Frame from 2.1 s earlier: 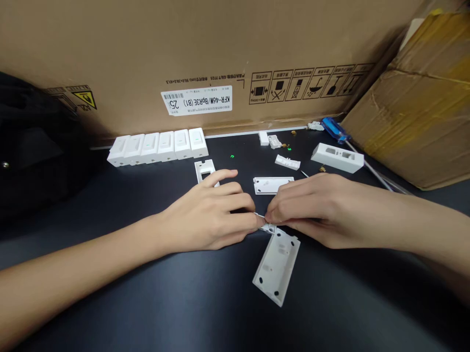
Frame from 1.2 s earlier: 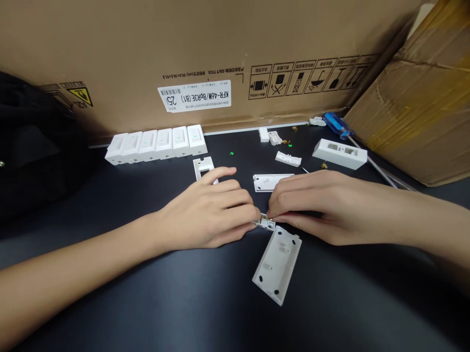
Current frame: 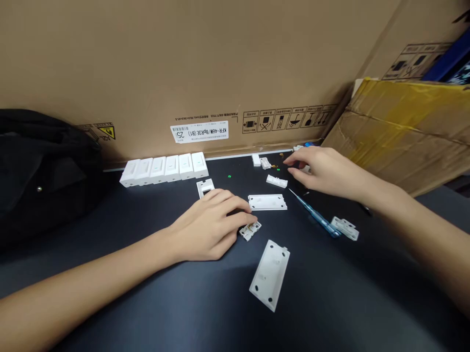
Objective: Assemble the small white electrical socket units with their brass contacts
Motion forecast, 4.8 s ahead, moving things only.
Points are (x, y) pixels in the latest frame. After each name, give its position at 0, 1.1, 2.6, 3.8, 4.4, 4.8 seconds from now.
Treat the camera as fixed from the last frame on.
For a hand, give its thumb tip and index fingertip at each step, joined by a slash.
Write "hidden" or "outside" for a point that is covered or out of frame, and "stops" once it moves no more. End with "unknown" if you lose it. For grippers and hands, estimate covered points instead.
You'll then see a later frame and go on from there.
small brass terminal: hidden (268, 215) (257, 227) hidden hidden hidden
left hand: (236, 222)/(254, 221) (224, 213)/(226, 209) (246, 234)/(245, 234) (243, 230)/(248, 229) (246, 233)/(247, 231) (247, 238)/(252, 226)
right hand: (288, 169)/(283, 168) (274, 217)/(273, 221) (264, 226)/(266, 231) (293, 163)/(284, 161) (288, 157)/(282, 160) (276, 208)/(275, 211)

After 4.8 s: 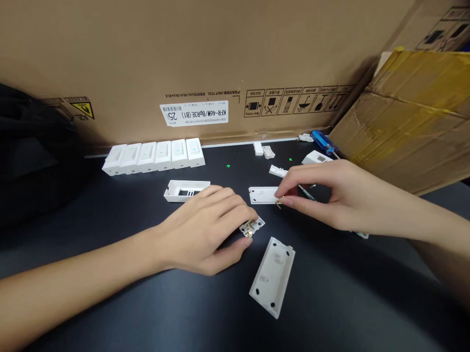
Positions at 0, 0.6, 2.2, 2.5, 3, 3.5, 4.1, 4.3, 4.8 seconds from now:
small white socket contact holder: (252, 226) (255, 227) (254, 232) (244, 241) (205, 312) (220, 308) (248, 287) (248, 286) (243, 277)
white socket back plate: (272, 276) (272, 276) (272, 276) (272, 276) (273, 283) (236, 228) (246, 220) stops
left hand: (248, 236)/(254, 223) (236, 231)/(270, 218) (238, 234)/(265, 224) (235, 250)/(245, 235) (196, 308)/(203, 294) (207, 301)/(215, 297) (238, 287)/(238, 286) (238, 285)/(239, 283) (248, 293)/(230, 273)
right hand: (283, 202)/(282, 206) (314, 161)/(309, 162) (283, 145)/(284, 135) (306, 149)/(312, 144) outside (252, 234)/(253, 239) (295, 142)/(302, 138) (309, 144)/(312, 144) (273, 194)/(280, 196)

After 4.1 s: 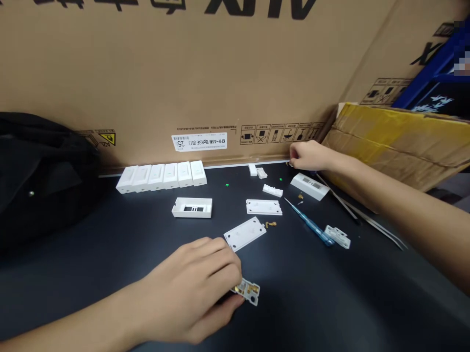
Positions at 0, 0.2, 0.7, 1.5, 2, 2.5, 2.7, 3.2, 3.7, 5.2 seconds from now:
small white socket contact holder: (247, 290) (247, 291) (243, 279) (236, 278) (234, 278) (235, 280) (234, 280) (236, 278) (239, 276) (246, 277)
small brass contact clip: hidden (294, 163) hidden hidden (232, 268) (233, 271) (234, 273) (234, 273) (243, 271) hidden
left hand: (238, 293)/(237, 293) (238, 291)/(238, 291) (246, 296)/(230, 280) (228, 269)/(232, 273) (224, 273)/(228, 278) (224, 274)/(229, 282) (226, 279)/(232, 289) (222, 275)/(225, 285) (232, 294)/(233, 285) (233, 285)/(237, 286)
right hand: (283, 164)/(289, 161) (295, 166)/(297, 167) (264, 208)/(270, 210) (239, 266)/(234, 280) (235, 268)/(233, 277) (240, 274)/(238, 285) (240, 275)/(234, 284) (243, 272)/(236, 283) (253, 261)/(256, 280) (266, 269)/(263, 289)

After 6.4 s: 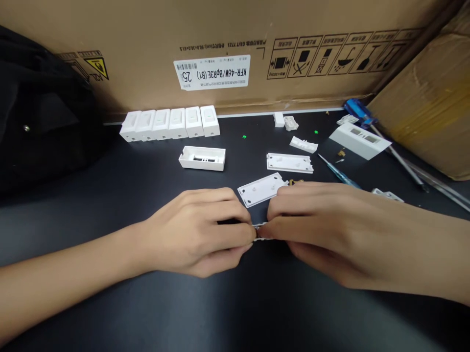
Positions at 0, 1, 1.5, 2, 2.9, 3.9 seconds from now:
left hand: (249, 240)/(249, 243) (250, 246)/(251, 238) stops
right hand: (286, 231)/(288, 254) (286, 232)/(265, 248) unknown

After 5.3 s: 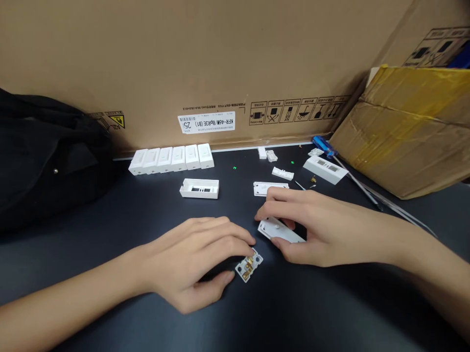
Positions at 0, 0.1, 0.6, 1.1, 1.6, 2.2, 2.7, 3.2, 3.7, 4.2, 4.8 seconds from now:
small white socket contact holder: (249, 265) (248, 265) (247, 267) (246, 259) (243, 253) (242, 259) (243, 266) (246, 266) stops
small white insert cover: (356, 227) (356, 227) (356, 227) (356, 227) (356, 227) (356, 227) (352, 235) (348, 244) (315, 266) (314, 273) (313, 270)
left hand: (229, 271)/(253, 259) (228, 278)/(254, 260) (239, 283)/(252, 256) (242, 276)/(245, 259) (236, 267)/(245, 238) (235, 262)/(228, 254) (238, 281)/(229, 264) (239, 282)/(230, 261) (240, 277)/(233, 260) stops
right hand: (277, 239)/(265, 234) (277, 239)/(264, 233) (270, 244)/(255, 228) (269, 241)/(259, 232) (281, 244)/(259, 221) (289, 187)/(290, 185) (339, 211)/(337, 203) (340, 246)/(338, 236) (324, 267)/(310, 248) (322, 273)/(308, 249) (320, 271)/(307, 252)

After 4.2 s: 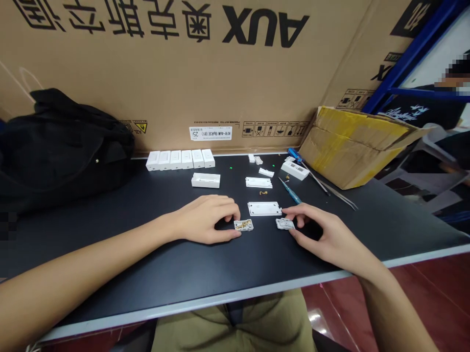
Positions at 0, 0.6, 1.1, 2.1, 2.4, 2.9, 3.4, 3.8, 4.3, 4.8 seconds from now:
small white socket contact holder: (244, 226) (244, 225) (244, 225) (244, 224) (244, 225) (244, 225) (245, 225) (244, 225) (245, 224) (240, 203)
white socket back plate: (264, 208) (264, 208) (264, 208) (264, 208) (264, 208) (266, 208) (263, 209) (262, 210) (262, 209) (256, 224)
small white insert cover: (285, 224) (284, 222) (287, 227) (315, 199) (312, 202) (319, 203) stops
left hand: (241, 232)/(233, 225) (240, 231)/(234, 225) (240, 231)/(234, 225) (239, 231)/(233, 224) (239, 231)/(233, 224) (239, 230)/(233, 225) (239, 229)/(237, 224) (238, 228)/(239, 223) (240, 228)/(240, 224) (238, 209)/(237, 206)
right hand: (290, 226)/(283, 214) (290, 226)/(282, 216) (296, 229)/(282, 217) (309, 199)/(312, 197) (311, 195)/(311, 192) (272, 215)/(269, 202) (275, 215)/(267, 204) (277, 215)/(269, 206) (279, 215)/(269, 204) (276, 226)/(263, 216)

